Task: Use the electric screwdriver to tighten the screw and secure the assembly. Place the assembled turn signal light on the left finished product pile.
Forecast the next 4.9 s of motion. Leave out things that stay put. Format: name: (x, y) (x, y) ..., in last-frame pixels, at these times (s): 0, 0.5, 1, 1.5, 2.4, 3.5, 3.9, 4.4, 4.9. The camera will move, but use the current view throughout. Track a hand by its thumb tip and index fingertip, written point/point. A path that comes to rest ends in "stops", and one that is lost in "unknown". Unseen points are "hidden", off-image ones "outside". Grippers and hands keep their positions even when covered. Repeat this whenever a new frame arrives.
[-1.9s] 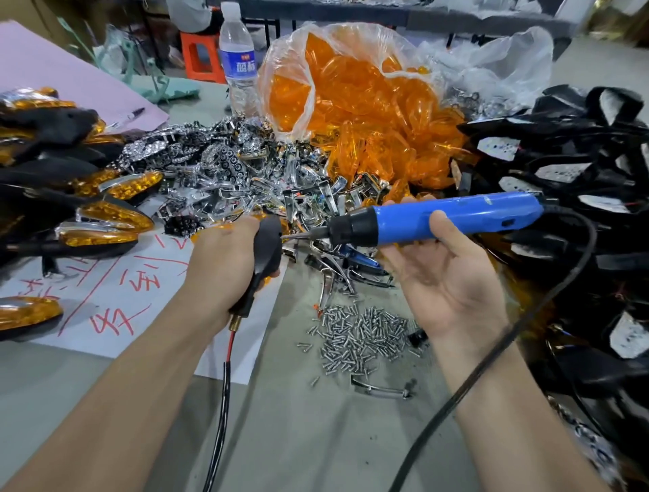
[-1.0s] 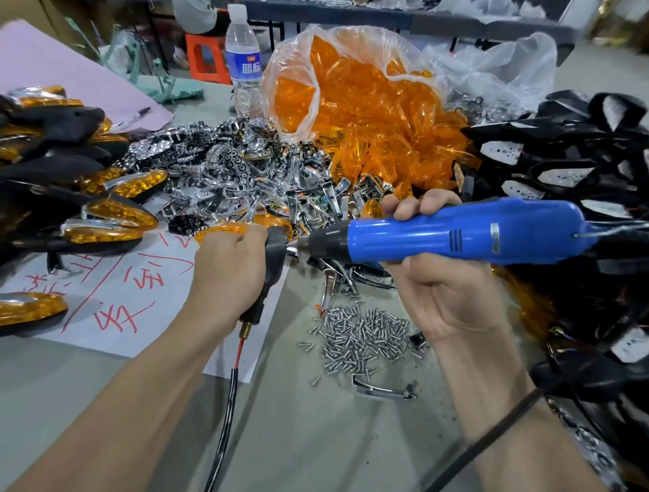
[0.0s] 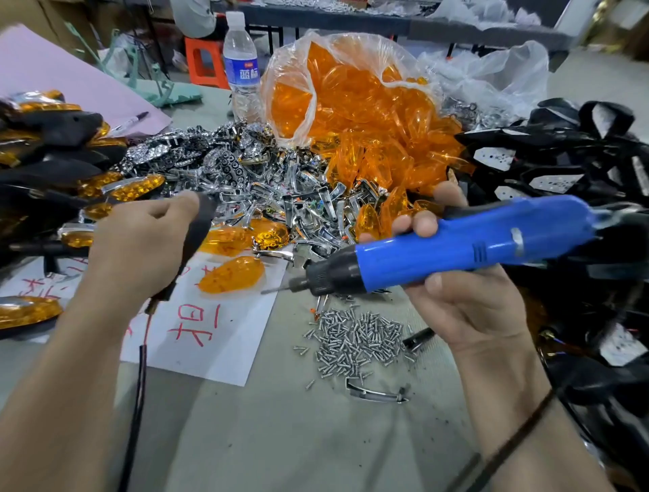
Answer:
blue electric screwdriver: (446, 249) (442, 274) (448, 287) (454, 296) stops
assembled amber turn signal with cable: (196, 225) (131, 226) (131, 254) stops
amber lampshade lens: (232, 275) (232, 275) (240, 270) (248, 266) (266, 264) (291, 264) (309, 278) (309, 272) (308, 272)
chrome trim strip: hidden hidden hidden hidden (314, 289) (326, 240) (313, 255) (315, 258) (319, 249)
left hand: (192, 192)/(191, 231) (164, 250)/(149, 232) (286, 262)/(287, 231) (243, 282)/(264, 235) (270, 261)/(280, 219) (292, 261)/(302, 246) (294, 294)/(312, 245) (287, 256)/(298, 234) (285, 255)/(295, 236)
right hand: (404, 288)/(418, 217) (426, 206)/(418, 232) (414, 246)/(454, 247) (396, 283)/(371, 267) (314, 295)/(306, 275) (332, 256)/(340, 236) (338, 258)/(326, 239) (335, 254)/(324, 242) (349, 251)/(335, 240)

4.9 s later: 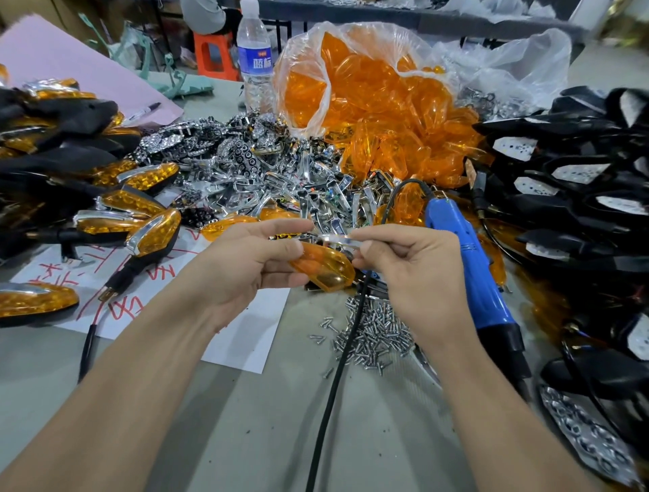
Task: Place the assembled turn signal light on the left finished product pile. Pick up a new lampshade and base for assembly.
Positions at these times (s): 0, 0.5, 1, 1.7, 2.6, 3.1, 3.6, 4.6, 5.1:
amber lampshade lens: (322, 265) (319, 270) (315, 253) (317, 249) (297, 299) stops
chrome trim strip: (335, 241) (324, 254) (319, 251) (328, 258) (275, 292) stops
black lamp base with LED board and cable: hidden hidden hidden hidden hidden hidden (541, 252) (332, 243) (343, 231)
left hand: (301, 247)/(312, 229) (300, 249)/(308, 231) (301, 242)/(298, 216) (324, 259)/(313, 217) (284, 235)/(283, 232) (326, 246)/(329, 248) (351, 261)/(356, 261) (329, 240)/(331, 217) (321, 231)/(338, 223)
right hand: (366, 244)/(353, 232) (351, 256)/(338, 244) (335, 257)/(325, 240) (342, 259)/(336, 244) (500, 253)/(484, 218) (533, 261)/(520, 236) (551, 259)/(530, 252) (344, 247)/(334, 227) (349, 239)/(348, 239)

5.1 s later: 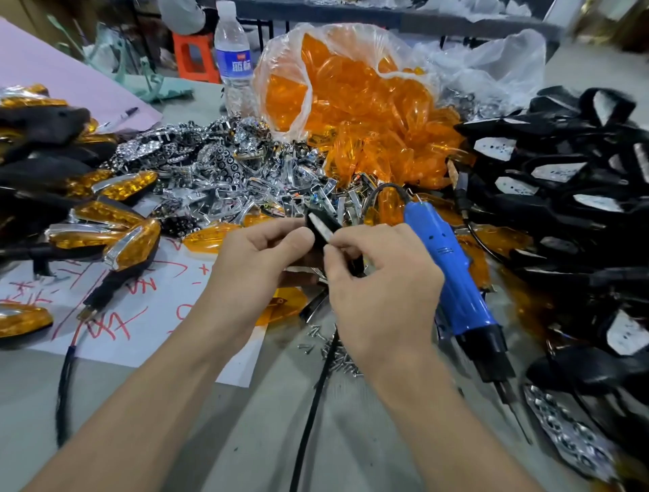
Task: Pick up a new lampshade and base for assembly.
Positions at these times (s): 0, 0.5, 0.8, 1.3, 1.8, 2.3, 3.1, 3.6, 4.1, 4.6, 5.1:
black lamp base with LED board and cable: (327, 236) (313, 247) (319, 254) (305, 252) (245, 228) (230, 223) (280, 240) (312, 263) (307, 263) (304, 260) (309, 269)
chrome multi-hole reflector: hidden hidden hidden hidden hidden hidden hidden (329, 248) (309, 247) (307, 247) (310, 259)
left hand: (305, 237)/(322, 228) (296, 245)/(317, 229) (310, 249)/(324, 252) (301, 229)/(301, 253) (237, 217)/(248, 218) (227, 214)/(234, 212) (282, 228)/(283, 249) (308, 232)/(327, 236) (307, 232)/(320, 234) (295, 231)/(310, 232) (306, 235)/(319, 238)
right hand: (333, 245)/(332, 245) (330, 247)/(327, 229) (315, 247)/(309, 250) (308, 245)/(296, 257) (279, 188)/(291, 211) (231, 157)/(240, 154) (289, 225)/(295, 244) (322, 247)/(333, 226) (315, 247)/(318, 231) (315, 245)/(320, 233) (315, 256)/(319, 249)

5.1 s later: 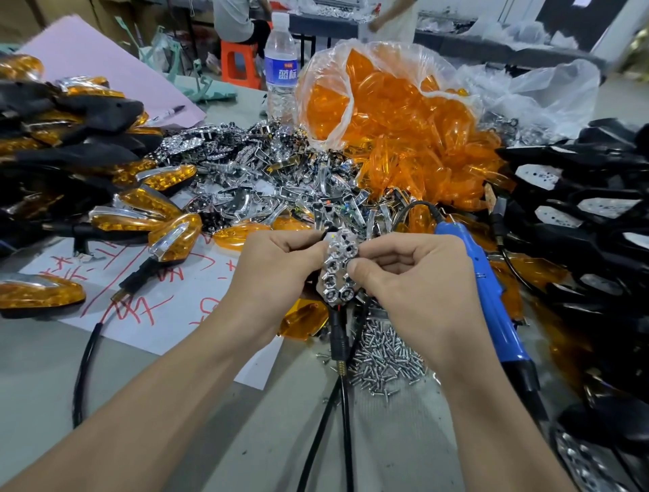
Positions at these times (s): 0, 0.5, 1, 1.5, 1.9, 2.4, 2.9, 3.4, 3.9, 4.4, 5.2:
amber lampshade lens: (303, 318) (303, 318) (303, 318) (303, 318) (303, 318) (303, 318) (303, 318) (303, 318) (303, 318) (303, 318) (338, 277)
black lamp base with LED board and cable: (337, 276) (339, 269) (334, 266) (333, 265) (332, 267) (330, 269) (322, 261) (316, 253) (304, 251) (296, 257) (306, 296)
chrome multi-hole reflector: (339, 266) (334, 263) (331, 258) (332, 257) (331, 259) (328, 262) (318, 250) (316, 245) (300, 242) (294, 248) (303, 290)
left hand: (336, 241)/(349, 246) (334, 246)/(341, 249) (327, 241)/(331, 209) (328, 240)/(339, 205) (333, 239)/(354, 212) (334, 241)/(349, 225) (308, 221)/(317, 217) (321, 240)/(321, 236) (304, 239)/(310, 236) (298, 246)/(302, 240) (309, 286)/(325, 285)
right hand: (344, 264)/(351, 256) (338, 253)/(350, 235) (343, 260)/(345, 239) (348, 252)/(338, 234) (339, 256)/(335, 230) (328, 266)/(319, 236) (316, 261)/(329, 235) (384, 284)/(377, 284) (374, 319)/(392, 323) (340, 297)/(344, 302) (348, 276)/(347, 246)

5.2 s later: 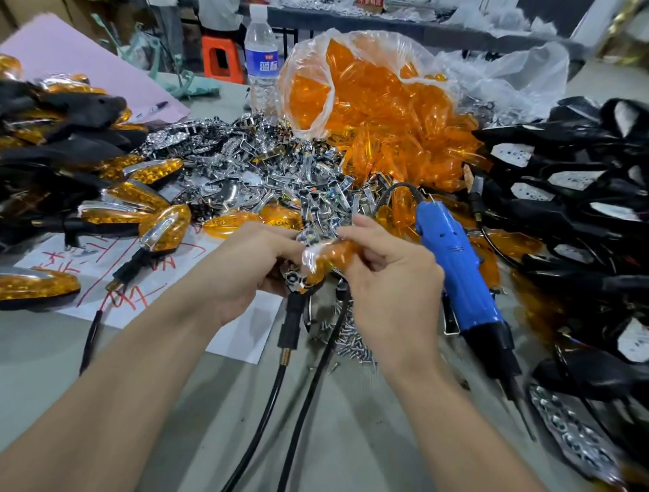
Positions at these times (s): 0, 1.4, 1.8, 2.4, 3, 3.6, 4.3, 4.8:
amber lampshade lens: (330, 259) (327, 241) (341, 237) (334, 237) (330, 237) (325, 246) (321, 250) (338, 235)
chrome trim strip: (312, 260) (340, 249) (352, 245) (346, 247) (325, 252) (315, 260) (315, 264) (343, 247)
black lamp base with LED board and cable: (300, 277) (319, 262) (327, 253) (326, 256) (341, 262) (346, 254) (337, 256) (331, 264)
left hand: (302, 267)/(318, 266) (331, 241)/(342, 238) (319, 239)/(342, 227) (323, 232)/(332, 215) (329, 226)/(343, 210) (311, 219)/(331, 216) (314, 208)/(341, 226) (332, 206)/(345, 221)
right hand: (339, 254)/(336, 226) (318, 271)/(317, 222) (332, 262)/(325, 221) (329, 267)/(320, 224) (327, 251)/(330, 221) (320, 266)/(323, 227) (323, 267)/(320, 227) (328, 259)/(324, 238)

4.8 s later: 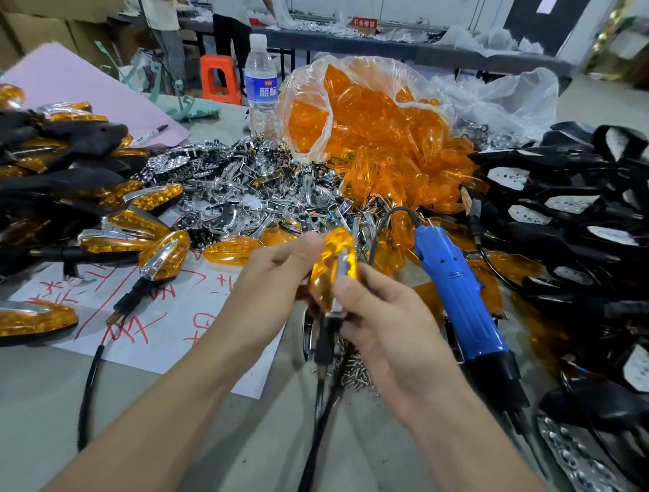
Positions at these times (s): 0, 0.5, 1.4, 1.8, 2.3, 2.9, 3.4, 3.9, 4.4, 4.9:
amber lampshade lens: (334, 269) (366, 264) (364, 278) (361, 271) (349, 285) (343, 282) (326, 286) (333, 283) (333, 283) (319, 268)
chrome trim strip: (339, 276) (371, 275) (364, 299) (369, 287) (355, 310) (346, 293) (326, 298) (335, 291) (314, 288) (306, 277)
black lamp base with LED board and cable: (327, 294) (345, 264) (344, 275) (346, 269) (331, 279) (340, 303) (322, 305) (328, 303) (352, 286) (341, 274)
left hand: (327, 236)/(341, 248) (376, 302)/(376, 228) (359, 276)/(367, 245) (351, 290)/(363, 251) (353, 288)/(367, 238) (317, 285)/(362, 254) (322, 260)/(349, 243) (331, 257)/(364, 241) (319, 252)/(345, 245) (297, 230)/(312, 221)
right hand: (324, 290)/(319, 267) (359, 278)/(358, 236) (362, 275)/(366, 223) (353, 279)/(368, 228) (349, 282)/(353, 236) (362, 275)/(340, 241) (323, 293)/(320, 239) (308, 320)/(329, 238) (292, 325)/(321, 272) (306, 313)/(315, 246)

